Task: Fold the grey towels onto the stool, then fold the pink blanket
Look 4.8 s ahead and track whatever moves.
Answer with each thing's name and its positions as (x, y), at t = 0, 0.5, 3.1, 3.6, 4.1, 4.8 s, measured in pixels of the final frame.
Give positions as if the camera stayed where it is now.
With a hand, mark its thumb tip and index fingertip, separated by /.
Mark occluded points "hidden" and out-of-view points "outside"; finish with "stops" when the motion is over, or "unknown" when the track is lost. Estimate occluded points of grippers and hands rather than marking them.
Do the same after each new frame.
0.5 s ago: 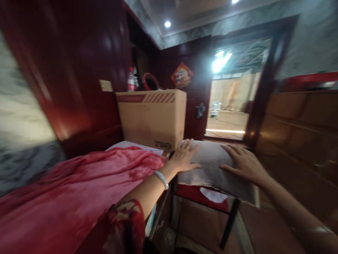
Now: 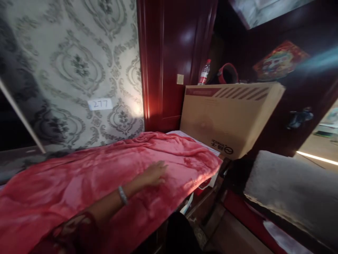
pink fleece blanket: (108, 183) (108, 183) (126, 189) (115, 193) (124, 193) (120, 199)
left hand: (163, 183)/(170, 170) (115, 185)/(113, 174) outside outside outside unknown

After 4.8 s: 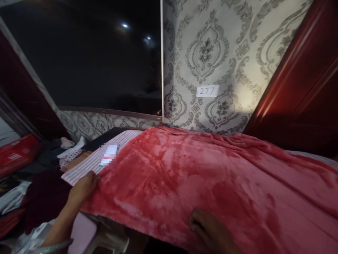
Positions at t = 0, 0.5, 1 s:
pink fleece blanket: (203, 183) (199, 171) (199, 171)
right hand: (192, 226)/(193, 233) (186, 224)/(184, 223) (286, 206)/(276, 197)

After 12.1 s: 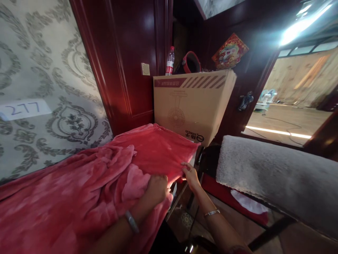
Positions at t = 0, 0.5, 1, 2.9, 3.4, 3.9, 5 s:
pink fleece blanket: (92, 194) (76, 207) (48, 231) (71, 213) (94, 198) (99, 196) (107, 193)

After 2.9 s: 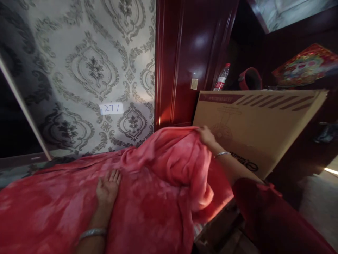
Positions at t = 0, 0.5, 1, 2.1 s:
pink fleece blanket: (127, 194) (137, 188) (140, 188) (146, 188)
left hand: (100, 174)/(109, 168) (109, 171)/(114, 169) (116, 171)/(120, 168) (139, 180)/(139, 174)
right hand: (195, 131)/(198, 128) (209, 167)/(211, 163) (212, 165)/(215, 166) (222, 161)/(224, 160)

